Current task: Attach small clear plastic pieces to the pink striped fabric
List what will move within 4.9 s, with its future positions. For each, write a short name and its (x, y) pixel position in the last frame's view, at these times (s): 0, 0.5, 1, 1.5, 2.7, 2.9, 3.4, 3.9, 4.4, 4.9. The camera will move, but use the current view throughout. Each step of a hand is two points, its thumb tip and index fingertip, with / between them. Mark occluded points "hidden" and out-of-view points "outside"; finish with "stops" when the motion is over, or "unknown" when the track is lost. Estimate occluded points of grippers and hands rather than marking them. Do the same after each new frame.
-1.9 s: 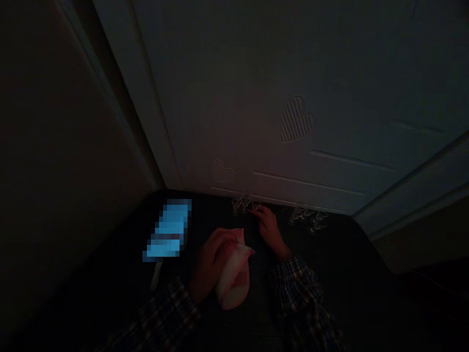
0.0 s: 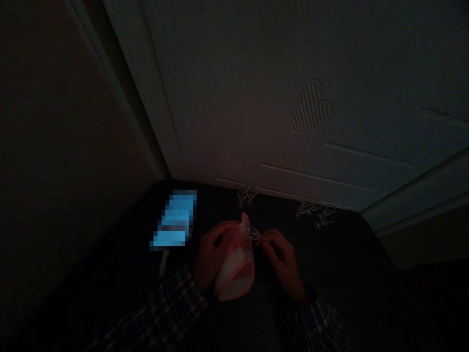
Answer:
pink striped cloth: (236, 262) (237, 263) (237, 265) (237, 266) (245, 261) stops
left hand: (236, 232)/(241, 226) (236, 235)/(243, 233) (237, 236)/(244, 242) (251, 244)/(250, 226) (249, 242)/(247, 226) (249, 243)/(248, 231) (246, 238)/(242, 222) (239, 233)/(246, 231) (244, 240)/(247, 231) (244, 243)/(251, 238)
right hand: (263, 243)/(259, 247) (262, 244)/(257, 246) (268, 240)/(260, 245) (266, 244)/(260, 245) (266, 238)/(263, 228) (266, 237)/(263, 228) (263, 239)/(262, 232) (266, 237)/(264, 233) (261, 242)/(258, 234) (262, 239)/(260, 237)

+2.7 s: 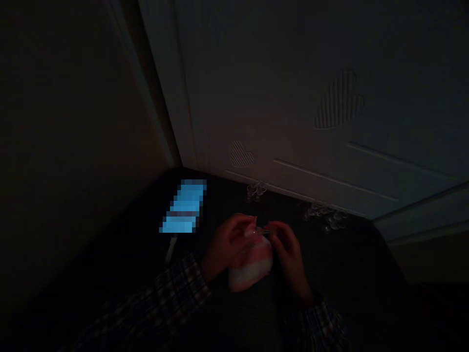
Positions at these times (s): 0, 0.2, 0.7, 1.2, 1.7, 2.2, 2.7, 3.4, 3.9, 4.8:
left hand: (256, 238)/(255, 222) (255, 239)/(255, 228) (252, 234)/(250, 218) (246, 228)/(253, 227) (250, 236)/(254, 227) (250, 238)/(257, 235) (247, 227)/(251, 221) (245, 225)/(249, 223) (246, 229)/(247, 222) (249, 229)/(242, 226)
right hand: (273, 236)/(271, 226) (273, 235)/(271, 226) (270, 237)/(269, 230) (273, 236)/(271, 231) (267, 240)/(265, 231) (268, 236)/(266, 235) (264, 241)/(262, 236) (268, 239)/(267, 234) (268, 241)/(265, 237) (265, 240)/(265, 227)

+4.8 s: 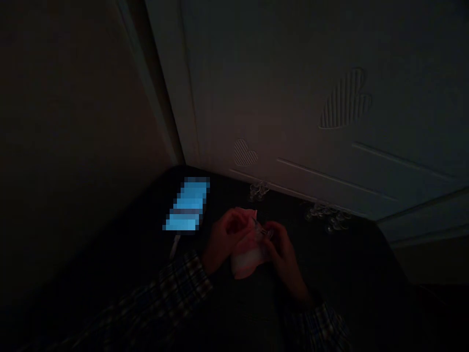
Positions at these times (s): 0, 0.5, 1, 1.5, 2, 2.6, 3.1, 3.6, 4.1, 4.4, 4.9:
left hand: (252, 228)/(245, 225) (254, 231)/(250, 226) (252, 228)/(248, 220) (251, 225)/(246, 215) (251, 227)/(247, 214) (253, 228)/(252, 219) (255, 232)/(255, 220) (250, 226)/(247, 220) (247, 223)/(252, 218) (253, 230)/(252, 222) (248, 223)/(247, 220)
right hand: (268, 239)/(268, 226) (274, 236)/(273, 227) (271, 238)/(268, 230) (267, 243)/(266, 237) (270, 237)/(264, 231) (270, 239)/(271, 228) (276, 237)/(270, 243) (270, 242)/(269, 229) (273, 239)/(273, 231) (275, 238)/(270, 244) (265, 244)/(268, 232)

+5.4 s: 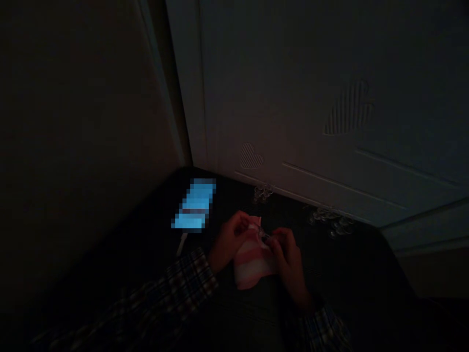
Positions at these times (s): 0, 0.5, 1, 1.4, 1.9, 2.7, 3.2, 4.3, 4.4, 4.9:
pink striped cloth: (253, 257) (254, 260) (251, 259) (253, 259) (251, 257) (251, 257) (255, 259) (252, 262) (249, 272) (250, 267)
small clear stemmed cup: (263, 236) (264, 237) (264, 235) (263, 236) (263, 234) (262, 233) (264, 235) (261, 250) (259, 261) (260, 259)
left hand: (255, 230)/(252, 225) (259, 236)/(256, 225) (255, 229)/(250, 220) (258, 235)/(254, 223) (254, 229)/(249, 220) (254, 228)/(248, 221) (258, 238)/(250, 233) (253, 263)/(246, 247) (252, 266)/(245, 249) (251, 263)/(244, 246)
right hand: (273, 240)/(274, 233) (276, 238)/(269, 246) (270, 245)/(272, 231) (274, 239)/(269, 237) (271, 243)/(271, 230) (269, 244)/(271, 230) (276, 235)/(270, 246) (265, 262)/(264, 263) (265, 263)/(264, 264) (267, 265)/(266, 266)

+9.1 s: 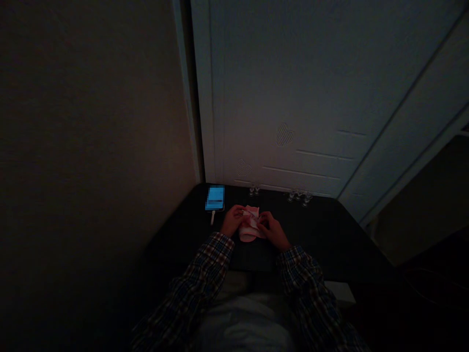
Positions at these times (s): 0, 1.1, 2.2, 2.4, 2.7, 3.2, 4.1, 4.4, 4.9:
pink striped cloth: (251, 225) (251, 225) (251, 218) stops
small clear stemmed cup: (255, 218) (256, 218) (257, 203) (257, 206) (257, 207) (255, 205) (257, 208) stops
left hand: (249, 216)/(246, 211) (250, 217)/(247, 210) (254, 202)/(254, 196) (251, 203)/(252, 199) (252, 207)/(251, 206) stops
right hand: (259, 225)/(259, 217) (260, 224)/(259, 219) (267, 204)/(262, 204) (264, 206)/(260, 208) (263, 208)/(261, 208) (261, 207)/(261, 202) (262, 211)/(264, 206) stops

